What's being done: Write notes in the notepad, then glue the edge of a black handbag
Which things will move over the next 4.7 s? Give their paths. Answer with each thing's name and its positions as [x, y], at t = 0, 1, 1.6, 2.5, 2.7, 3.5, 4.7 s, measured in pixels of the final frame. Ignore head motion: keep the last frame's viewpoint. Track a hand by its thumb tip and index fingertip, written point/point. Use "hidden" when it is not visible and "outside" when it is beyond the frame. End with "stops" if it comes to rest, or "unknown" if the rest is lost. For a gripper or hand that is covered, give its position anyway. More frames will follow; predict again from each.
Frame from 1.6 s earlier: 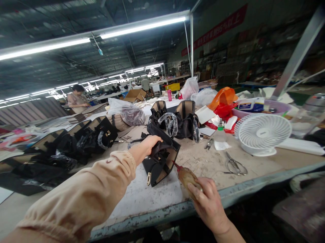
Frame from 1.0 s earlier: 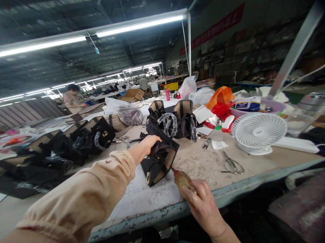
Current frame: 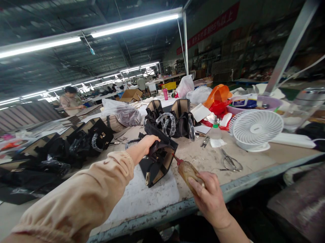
amber glue bottle with red nozzle: [189, 175] [194, 171] [195, 170] [194, 168] [196, 166] [197, 167] [194, 169]
left hand: [160, 140]/[159, 141] [160, 140]/[160, 140] [158, 141]/[158, 140] [155, 141]/[155, 139] [155, 141]/[155, 141] [153, 142]/[152, 143] [151, 142]/[151, 144]
right hand: [196, 185]/[189, 181] [199, 180]/[193, 176] [200, 184]/[194, 178] [199, 177]/[195, 170] [199, 174]/[199, 166] [201, 164]/[204, 165] [199, 166]/[203, 166]

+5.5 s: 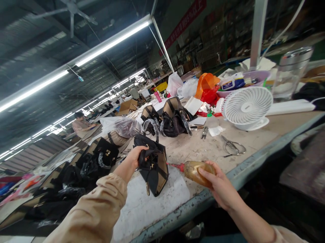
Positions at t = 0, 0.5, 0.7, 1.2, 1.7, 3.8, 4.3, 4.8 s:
black handbag with tan sides: [153, 165] [143, 172] [130, 179] [106, 186] [134, 216] [130, 217] [131, 213] [131, 209]
amber glue bottle with red nozzle: [198, 173] [238, 195] [228, 184] [215, 168] [193, 168] [193, 172] stops
left hand: [148, 149]/[148, 150] [135, 153]/[135, 158] [122, 165]/[122, 166] [82, 217]/[93, 201] outside/[116, 236] [138, 238]/outside [147, 230]/[147, 223] [151, 234]/[149, 217]
right hand: [200, 168]/[204, 164] [226, 181]/[214, 172] unknown

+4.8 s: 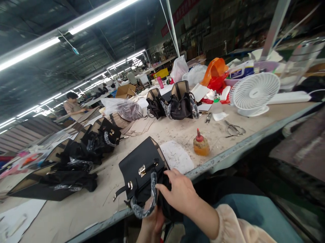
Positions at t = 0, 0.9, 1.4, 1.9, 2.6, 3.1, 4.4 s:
black handbag with tan sides: [145, 173] [142, 172] [136, 180] [138, 180] [141, 185] stops
amber glue bottle with red nozzle: [201, 145] [201, 145] [199, 148] [198, 152] [211, 208] [197, 211] [197, 202]
left hand: [162, 191]/[159, 180] [151, 187]/[151, 182] [137, 204]/[137, 203] [144, 202]/[142, 199] [147, 204]/[147, 198] [148, 205]/[149, 200] [149, 207]/[147, 201]
right hand: [159, 184]/[164, 174] [167, 188]/[162, 188] unknown

